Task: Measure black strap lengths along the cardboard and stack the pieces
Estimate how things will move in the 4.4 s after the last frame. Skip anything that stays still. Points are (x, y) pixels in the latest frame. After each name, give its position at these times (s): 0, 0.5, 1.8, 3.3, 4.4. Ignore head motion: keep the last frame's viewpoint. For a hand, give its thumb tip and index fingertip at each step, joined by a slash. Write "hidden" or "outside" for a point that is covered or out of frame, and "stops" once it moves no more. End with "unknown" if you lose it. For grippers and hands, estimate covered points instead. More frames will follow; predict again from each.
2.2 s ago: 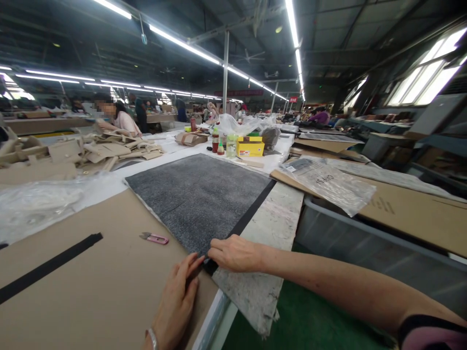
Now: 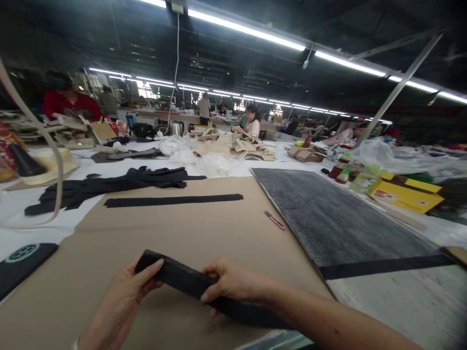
black fabric strap: (237, 308) (198, 293) (204, 273) (194, 276) (206, 272)
right hand: (202, 304)/(195, 286) (284, 272)/(277, 267) (92, 314)/(80, 318) (91, 325)/(64, 323) (107, 315)/(109, 313)

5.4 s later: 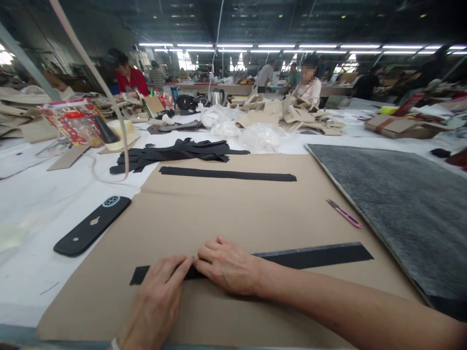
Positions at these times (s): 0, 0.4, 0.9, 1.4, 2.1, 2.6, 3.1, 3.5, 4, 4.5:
black fabric strap: (259, 262) (256, 263) (255, 267) (261, 266) (277, 266) (291, 265) (289, 267) (292, 265) (299, 264) (265, 268)
left hand: (169, 278)/(189, 256) (182, 285)/(202, 262) (174, 282)/(207, 263) (218, 275)/(240, 256) (243, 275)/(273, 260) (276, 271)/(294, 254) (281, 272)/(302, 256) (274, 270)/(305, 258) (273, 268)/(309, 262) (233, 264)/(258, 257)
right hand: (202, 271)/(204, 270) (224, 271)/(227, 271) (252, 268)/(254, 270) (275, 266)/(275, 268) (297, 266)/(297, 268) (310, 265)/(302, 262) (315, 265)/(313, 266) (334, 268)/(324, 265) (352, 271)/(339, 265) (304, 276)/(304, 277)

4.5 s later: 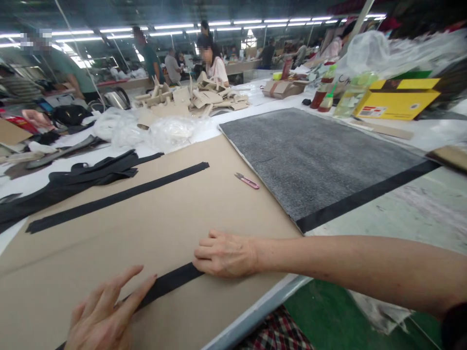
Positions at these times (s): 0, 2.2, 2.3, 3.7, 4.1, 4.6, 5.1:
black fabric strap: (161, 287) (154, 289) (152, 290) (157, 290) (160, 288) (160, 289) (120, 326)
right hand: (201, 268)/(207, 266) (240, 248)/(229, 245) (239, 248)/(231, 246) (235, 246)/(229, 246) (240, 247)/(237, 249) (256, 229)/(240, 229) (253, 239)/(239, 239)

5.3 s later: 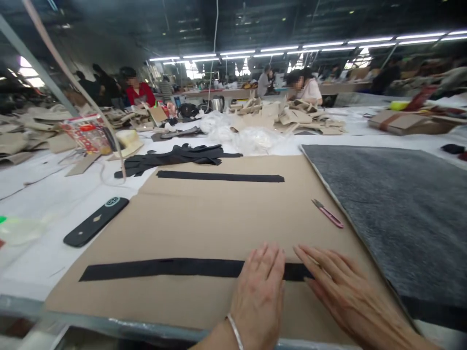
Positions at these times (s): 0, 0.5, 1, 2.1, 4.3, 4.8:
black fabric strap: (201, 267) (202, 273) (208, 272) (192, 271) (212, 175) (257, 181)
left hand: (280, 283)/(286, 253) (219, 284)/(217, 252) (170, 288)/(176, 262) (192, 289)/(193, 257) (168, 169)/(167, 168) unknown
right hand: (316, 279)/(297, 255) (281, 277)/(265, 251) (185, 298)/(182, 264) (260, 288)/(251, 257) (256, 177)/(252, 176) (263, 190)/(259, 188)

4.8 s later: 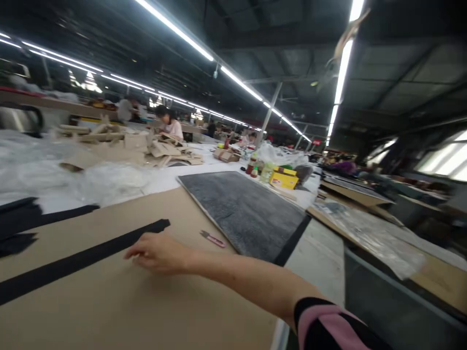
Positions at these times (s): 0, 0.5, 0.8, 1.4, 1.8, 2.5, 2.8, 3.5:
black fabric strap: (296, 238) (296, 238) (297, 244) (302, 243) (322, 222) (397, 312) outside outside
right hand: (145, 257)/(138, 257) (289, 281)/(279, 272) (279, 286)/(276, 281) (317, 262)/(312, 261) outside (284, 296)/(281, 302) outside unknown

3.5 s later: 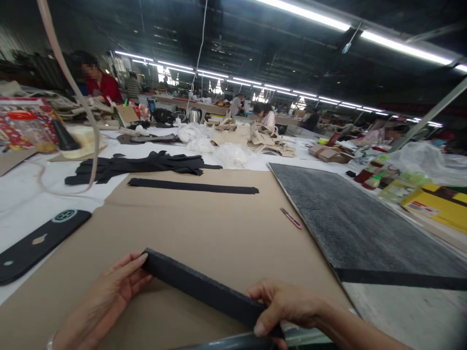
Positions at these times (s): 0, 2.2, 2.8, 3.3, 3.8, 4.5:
black fabric strap: (252, 313) (223, 264) (232, 262) (242, 257) (239, 258) (238, 257)
right hand: (263, 336)/(249, 322) (139, 289)/(142, 268) (140, 290)/(141, 269) (144, 284)/(141, 280) (141, 282)/(133, 278) (137, 280)/(128, 281)

